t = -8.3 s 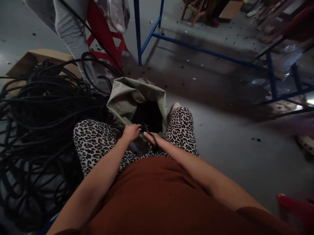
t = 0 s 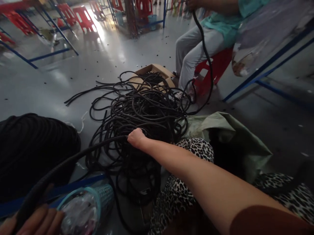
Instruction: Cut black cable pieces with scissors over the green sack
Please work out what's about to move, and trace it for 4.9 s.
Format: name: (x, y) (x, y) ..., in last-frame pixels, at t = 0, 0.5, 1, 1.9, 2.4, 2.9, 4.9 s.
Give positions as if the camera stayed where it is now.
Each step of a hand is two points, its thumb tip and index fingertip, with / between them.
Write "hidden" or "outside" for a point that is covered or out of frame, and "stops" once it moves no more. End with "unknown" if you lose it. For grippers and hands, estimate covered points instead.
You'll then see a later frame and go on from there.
black-handled scissors: hidden hidden outside outside outside outside (267, 208)
long black cable: (78, 155) (125, 136) (248, 167) (287, 190) (258, 166) (231, 145) (248, 177)
right hand: (132, 139)/(132, 142) (169, 134)/(172, 130) outside outside outside (308, 199)/(287, 196) (259, 199)/(255, 204)

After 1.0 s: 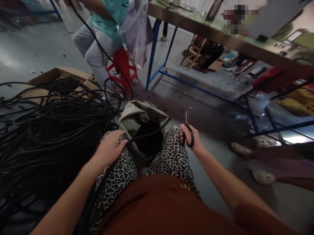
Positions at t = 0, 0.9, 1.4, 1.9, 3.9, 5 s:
black-handled scissors: (188, 127) (205, 144) (170, 142) (167, 144) (164, 155) (160, 154)
long black cable: (132, 140) (157, 140) (138, 136) (116, 131) (149, 144) (151, 142)
left hand: (123, 141)/(122, 132) (148, 143)/(151, 139) unknown
right hand: (180, 125)/(179, 128) (199, 139)/(196, 140) (163, 143)/(163, 141) (160, 140)/(158, 144) (158, 153)/(160, 158) (156, 155)/(159, 158)

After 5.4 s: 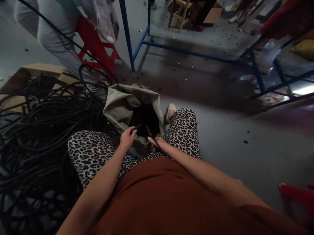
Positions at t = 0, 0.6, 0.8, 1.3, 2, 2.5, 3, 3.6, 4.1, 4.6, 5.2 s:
long black cable: (136, 128) (139, 131) (140, 130) (140, 131) (139, 132) (138, 134) (137, 135) (138, 131) stops
left hand: (136, 130)/(136, 128) (140, 132)/(141, 129) (140, 132)/(141, 129) (140, 132)/(141, 129) (137, 135)/(137, 131) (136, 136)/(137, 133) (135, 137)/(136, 134) (136, 134)/(137, 130) stops

